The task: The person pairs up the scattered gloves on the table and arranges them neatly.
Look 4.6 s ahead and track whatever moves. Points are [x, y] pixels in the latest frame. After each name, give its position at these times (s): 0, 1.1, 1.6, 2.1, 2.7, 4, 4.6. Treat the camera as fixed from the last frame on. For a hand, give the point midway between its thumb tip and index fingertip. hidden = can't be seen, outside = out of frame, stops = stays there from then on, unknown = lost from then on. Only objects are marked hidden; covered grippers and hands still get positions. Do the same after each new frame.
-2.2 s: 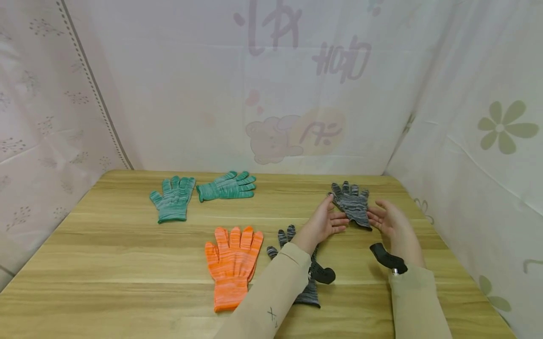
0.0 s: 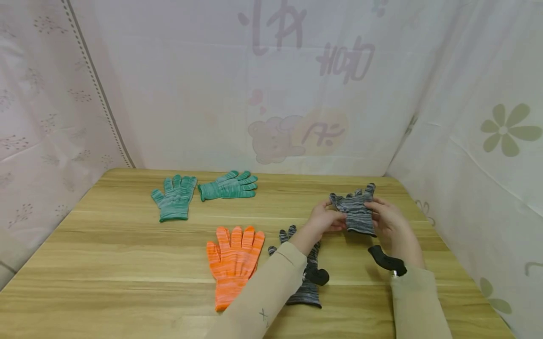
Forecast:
gray striped knit glove: [356, 212] [351, 206] [345, 207] [339, 212] [327, 221] [307, 248] [299, 259]
left hand: [350, 206] [341, 199] [334, 206] [327, 209] [316, 214] [297, 226] [291, 229]
right hand: [378, 199] [373, 189] [367, 188] [359, 194] [349, 209] [337, 240] [332, 250]

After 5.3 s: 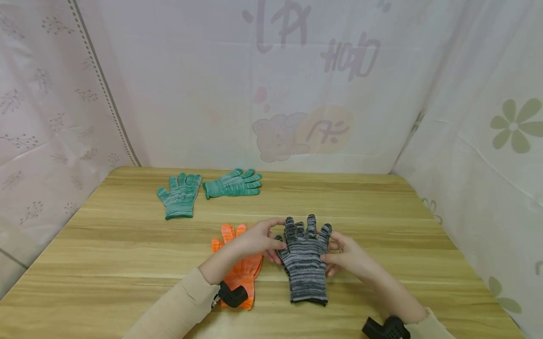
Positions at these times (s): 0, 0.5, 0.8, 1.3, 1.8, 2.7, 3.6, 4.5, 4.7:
left hand: [297, 232] [296, 235] [296, 235] [294, 237] [294, 237] [294, 242] [292, 242] [303, 266] [302, 273]
right hand: [327, 244] [325, 246] [326, 245] [330, 245] [331, 249] [333, 255] [335, 244] [326, 250] [322, 251]

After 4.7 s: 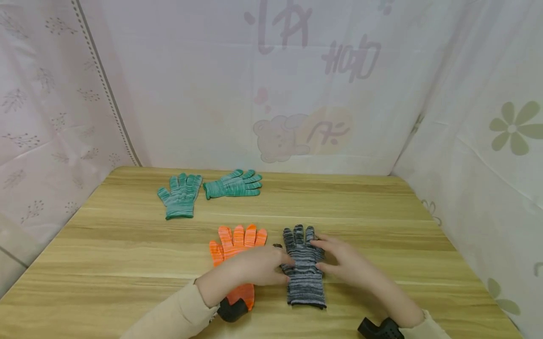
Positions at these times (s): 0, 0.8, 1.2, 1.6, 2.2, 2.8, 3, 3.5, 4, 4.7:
left hand: [302, 273] [303, 282] [303, 282] [303, 283] [292, 252] [290, 256] [282, 243] [259, 214] [248, 196] [237, 179]
right hand: [322, 252] [316, 262] [316, 262] [315, 262] [316, 259] [313, 243] [311, 236] [302, 215] [296, 201] [287, 190]

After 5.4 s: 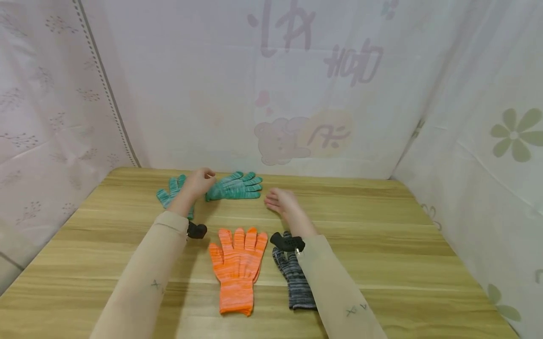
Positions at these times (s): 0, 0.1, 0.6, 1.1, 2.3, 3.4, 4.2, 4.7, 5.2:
green knit glove: [233, 188] [233, 188] [233, 188] [234, 188] [236, 192] [238, 195] [242, 201] [243, 204] [239, 205]
left hand: [225, 176] [224, 176] [224, 177] [228, 180] [231, 190] [236, 189] [243, 193] [244, 195] [239, 196]
right hand: [279, 190] [278, 189] [277, 184] [276, 184] [271, 187] [269, 187] [273, 191] [273, 195] [269, 196]

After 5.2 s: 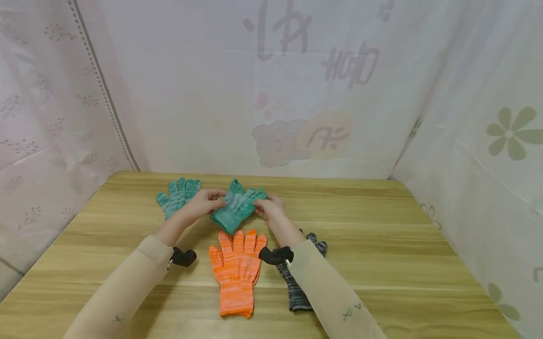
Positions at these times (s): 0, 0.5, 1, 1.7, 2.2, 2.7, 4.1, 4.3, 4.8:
green knit glove: [238, 207] [232, 212] [221, 219] [195, 242] [183, 257] [173, 266] [173, 270] stops
left hand: [238, 198] [230, 205] [217, 209] [190, 236] [168, 256] [160, 263] [156, 278] [160, 277] [162, 278]
right hand: [267, 198] [260, 200] [249, 203] [228, 220] [216, 231] [211, 237] stops

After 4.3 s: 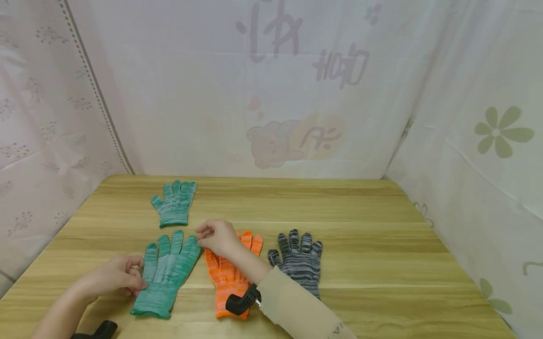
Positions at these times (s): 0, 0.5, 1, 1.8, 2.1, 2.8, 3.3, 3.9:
left hand: [155, 280] [157, 280] [156, 279] [170, 276] [171, 280] [171, 279] [170, 264] [167, 237]
right hand: [205, 237] [206, 238] [203, 243] [190, 274] [190, 282] [192, 283] [189, 274] [194, 238]

